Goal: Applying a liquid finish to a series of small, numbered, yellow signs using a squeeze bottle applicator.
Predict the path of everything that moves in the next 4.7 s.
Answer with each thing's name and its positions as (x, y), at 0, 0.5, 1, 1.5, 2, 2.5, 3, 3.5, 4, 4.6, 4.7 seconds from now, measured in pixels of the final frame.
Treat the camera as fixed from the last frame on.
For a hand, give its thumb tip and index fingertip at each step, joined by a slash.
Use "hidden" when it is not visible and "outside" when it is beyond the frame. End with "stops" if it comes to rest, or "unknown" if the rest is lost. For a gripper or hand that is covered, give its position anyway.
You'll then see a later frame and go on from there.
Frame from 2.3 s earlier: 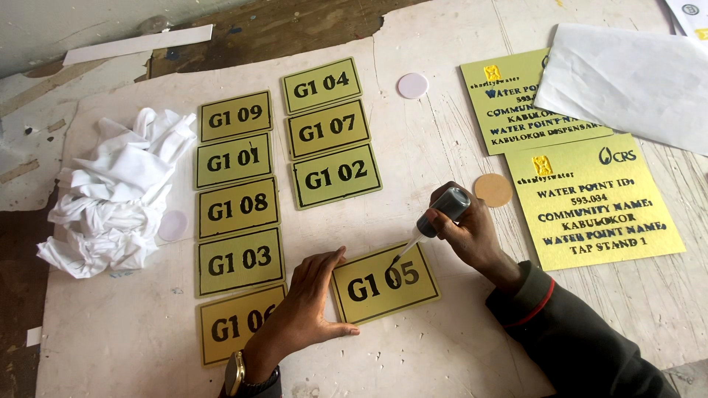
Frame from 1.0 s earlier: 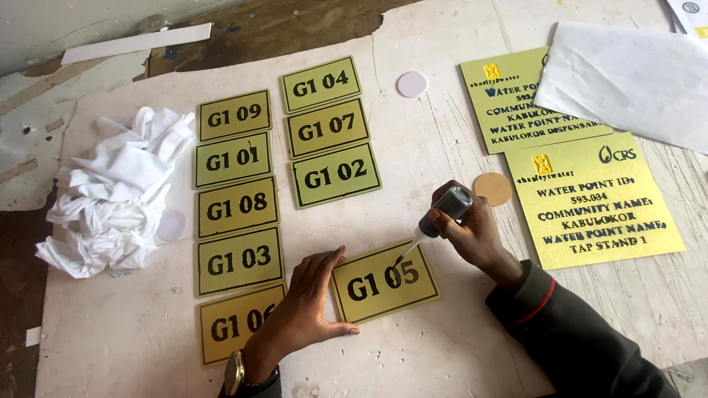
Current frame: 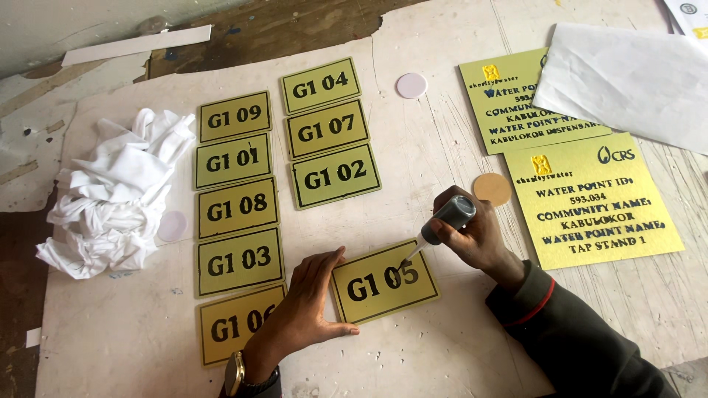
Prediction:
black squeeze bottle with white nozzle: (447, 220) (447, 220) (444, 220) (443, 222) (445, 223) (446, 221) (448, 208) (437, 218) (459, 194) stops
right hand: (431, 221)/(439, 220) (432, 219)/(439, 220) (429, 220)/(437, 221) (428, 222)/(436, 221) (429, 222)/(436, 223) (430, 221)/(438, 222) (436, 210)/(437, 212) (422, 217)/(427, 220) (447, 187)/(449, 196) (446, 193)/(451, 199) (446, 194)/(451, 200)

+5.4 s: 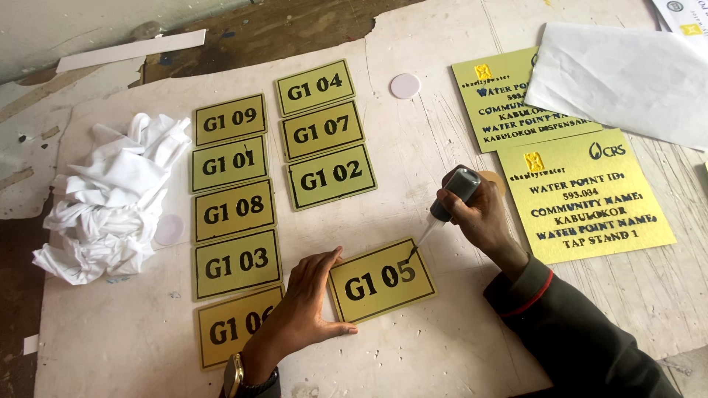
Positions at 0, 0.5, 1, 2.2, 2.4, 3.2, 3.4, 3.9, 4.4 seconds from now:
right hand: (439, 193)/(446, 198) (439, 193)/(446, 199) (437, 194)/(443, 201) (434, 195)/(439, 203) stops

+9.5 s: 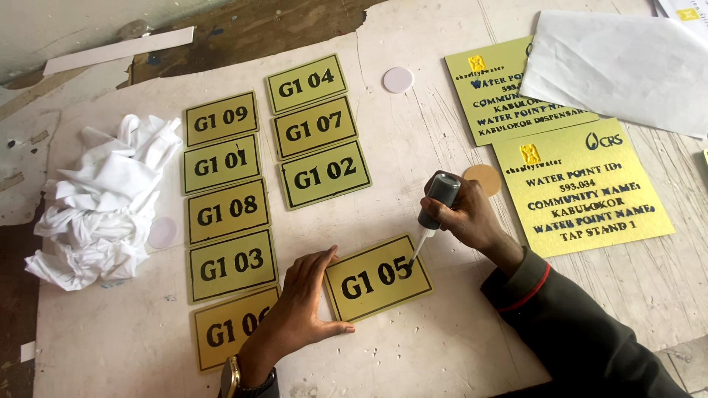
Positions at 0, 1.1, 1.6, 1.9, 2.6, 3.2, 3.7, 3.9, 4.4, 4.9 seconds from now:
black squeeze bottle with white nozzle: (438, 201) (434, 204) (437, 209) (439, 214) (442, 215) (445, 206) (443, 191) (421, 201) (394, 227) (389, 232)
right hand: (423, 200)/(431, 206) (419, 203)/(428, 210) (421, 209)/(429, 211) (421, 215)/(429, 214) (423, 217)/(433, 215) (427, 206)/(437, 208) (434, 185)/(433, 192) (416, 195)/(414, 201) (383, 229)/(389, 221) (378, 238)/(384, 228)

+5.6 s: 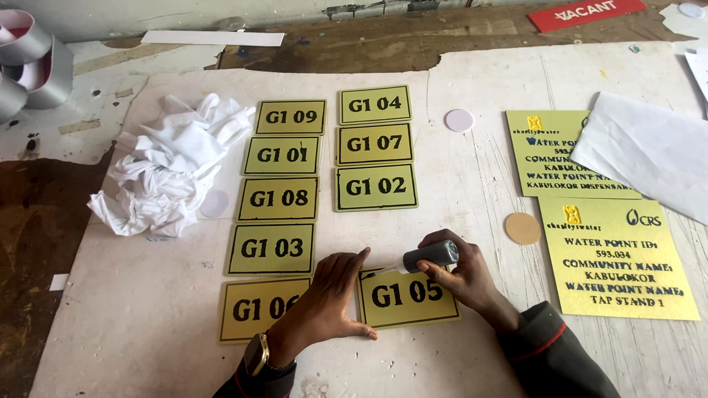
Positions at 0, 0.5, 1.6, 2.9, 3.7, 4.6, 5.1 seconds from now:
black squeeze bottle with white nozzle: (429, 258) (429, 257) (433, 251) (447, 246) (455, 244) (466, 241) (475, 239)
right hand: (418, 264)/(422, 250) (417, 265)/(422, 250) (422, 259)/(427, 245) (433, 252)/(440, 242) (442, 247)/(449, 243) (453, 242)/(461, 241) (461, 238)/(468, 239)

